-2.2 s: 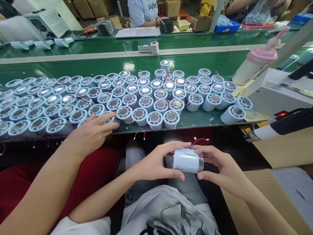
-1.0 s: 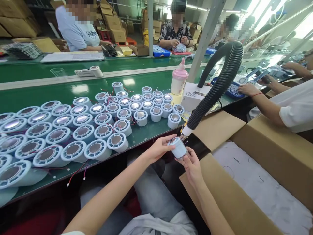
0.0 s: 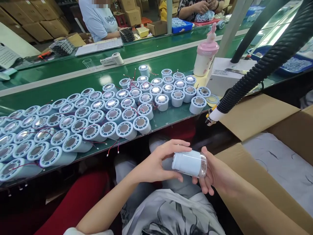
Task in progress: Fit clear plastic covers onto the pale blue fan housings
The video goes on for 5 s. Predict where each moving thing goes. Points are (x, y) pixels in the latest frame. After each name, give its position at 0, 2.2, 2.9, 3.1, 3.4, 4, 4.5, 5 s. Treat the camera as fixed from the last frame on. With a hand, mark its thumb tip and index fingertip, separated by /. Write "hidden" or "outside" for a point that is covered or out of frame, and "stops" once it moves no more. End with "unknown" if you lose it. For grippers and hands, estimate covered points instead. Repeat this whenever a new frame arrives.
pale blue fan housing: (187, 163) (179, 60) stops
pale blue fan housing: hidden (68, 157) (142, 158) (164, 158) (172, 156) (179, 153) (180, 160) (181, 160)
clear plastic cover: hidden hidden hidden (188, 156) (188, 149) (183, 152) (187, 160) (188, 159)
left hand: (184, 184)/(192, 153) (83, 149)/(70, 146) unknown

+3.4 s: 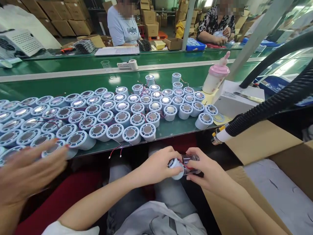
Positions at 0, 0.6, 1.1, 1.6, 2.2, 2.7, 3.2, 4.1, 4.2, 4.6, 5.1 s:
pale blue fan housing: (176, 168) (183, 166) (184, 175) (186, 174) (205, 146) (196, 169) (200, 181) (204, 171) (209, 171) (195, 167) (182, 164)
clear plastic cover: (191, 164) (188, 167) (191, 176) (192, 175) (207, 150) (204, 173) (208, 185) outside hidden hidden hidden
left hand: (182, 171)/(184, 165) (186, 180)/(187, 154) (185, 198)/(190, 159) (183, 195)/(190, 159) (209, 145)/(207, 133) (194, 186)/(203, 156) (193, 205)/(208, 167) (204, 179)/(205, 161) (210, 174)/(210, 165) (198, 161)/(202, 164) (187, 159)/(187, 159)
right hand: (189, 173)/(187, 172) (192, 177)/(189, 167) (193, 189)/(192, 168) (196, 184)/(193, 166) (208, 156)/(211, 149) (202, 187)/(206, 167) (215, 182)/(206, 173) outside unknown

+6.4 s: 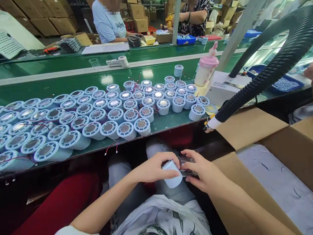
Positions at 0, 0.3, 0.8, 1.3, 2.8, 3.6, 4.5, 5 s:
pale blue fan housing: (172, 174) (169, 171) (177, 166) (179, 166) (183, 168) (184, 171) (191, 153) (174, 151)
clear plastic cover: (187, 166) (186, 161) (183, 167) (186, 167) (191, 169) (192, 172) hidden hidden
left hand: (179, 177)/(180, 170) (175, 175)/(179, 168) (180, 185)/(184, 157) (181, 185)/(183, 152) (180, 190)/(187, 154) (184, 192)/(188, 156) (194, 146)/(195, 147) (176, 140)/(177, 145)
right hand: (191, 174)/(181, 170) (189, 169)/(177, 160) (188, 157)/(192, 167) (190, 180)/(187, 163) (193, 152)/(188, 165) (200, 177)/(194, 157) outside/(296, 194) (236, 149)/(234, 149)

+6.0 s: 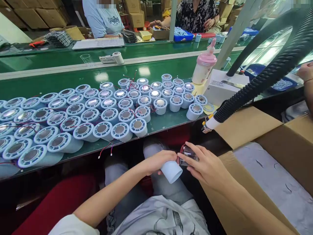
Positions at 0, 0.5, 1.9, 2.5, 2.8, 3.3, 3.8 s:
pale blue fan housing: (171, 170) (173, 162) (181, 170) (181, 171) (182, 172) (180, 169) (183, 176)
clear plastic cover: (188, 156) (181, 162) (187, 171) (188, 172) (189, 173) (186, 170) (188, 177)
left hand: (178, 158)/(179, 166) (180, 180)/(180, 153) (179, 193)/(186, 156) (177, 194)/(186, 156) (177, 195)/(188, 158) (180, 183)/(183, 154) (179, 196)/(185, 157)
right hand: (190, 165)/(178, 155) (184, 158)/(187, 166) (190, 175)/(187, 160) (190, 157)/(189, 166) (188, 155)/(180, 177) (189, 186)/(190, 161) (190, 186)/(184, 169)

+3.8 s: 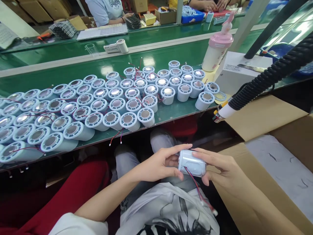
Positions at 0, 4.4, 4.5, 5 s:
thin translucent plastic film: hidden (271, 163) (270, 164) (285, 165)
left hand: (188, 182)/(193, 145) (269, 142)/(268, 137) (275, 145)/(273, 140) (292, 162)/(311, 152)
right hand: (198, 174)/(193, 157) (282, 165)/(284, 162) (281, 166)/(282, 164) (294, 156)/(293, 158)

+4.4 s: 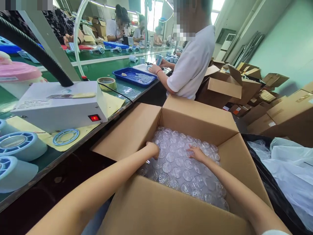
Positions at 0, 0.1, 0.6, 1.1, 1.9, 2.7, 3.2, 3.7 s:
thin translucent plastic film: (180, 160) (180, 160) (183, 157) (175, 153) (184, 149) (187, 151) (192, 157) (193, 152)
left hand: (166, 148)/(164, 144) (170, 147)/(169, 143) (182, 154)/(184, 139) (169, 137)/(167, 135) (176, 138)/(173, 137) (179, 134)/(177, 134) (186, 160)/(189, 148) (181, 137)/(179, 137)
right hand: (186, 153)/(185, 149) (186, 153)/(186, 151) (183, 145)/(184, 146) (180, 148)/(180, 146) (197, 157)/(197, 155) (203, 155)/(204, 153) (191, 149)/(192, 149) (214, 162)/(214, 161)

